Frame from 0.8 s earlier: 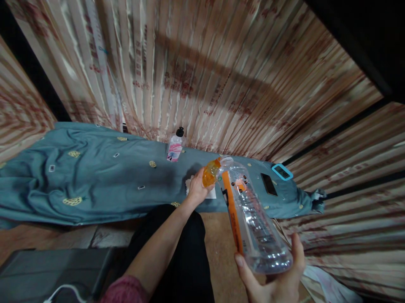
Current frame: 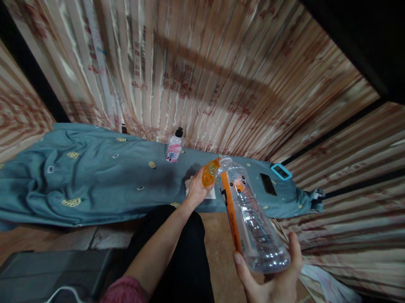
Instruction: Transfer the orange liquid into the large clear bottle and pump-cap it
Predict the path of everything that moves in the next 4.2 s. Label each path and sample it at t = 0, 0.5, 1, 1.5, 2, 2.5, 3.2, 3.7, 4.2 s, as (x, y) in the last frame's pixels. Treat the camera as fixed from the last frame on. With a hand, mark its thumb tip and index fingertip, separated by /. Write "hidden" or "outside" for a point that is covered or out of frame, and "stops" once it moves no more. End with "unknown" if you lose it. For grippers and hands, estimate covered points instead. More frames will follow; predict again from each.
right hand: (237, 247)/(297, 236) (238, 246)/(296, 236) (238, 246)/(294, 234) (237, 246)/(294, 233) (237, 246)/(293, 230) stops

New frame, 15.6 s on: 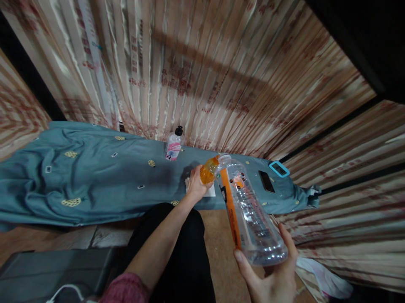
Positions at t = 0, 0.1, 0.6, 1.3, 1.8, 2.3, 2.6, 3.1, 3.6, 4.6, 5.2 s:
right hand: (237, 245)/(283, 226) (237, 244)/(282, 227) (237, 245)/(283, 226) (238, 245)/(286, 227) (238, 246)/(285, 227) (239, 246)/(287, 227) (240, 245)/(287, 227) (240, 245)/(288, 227) (240, 245)/(288, 227) (238, 246)/(293, 229) (238, 244)/(293, 228)

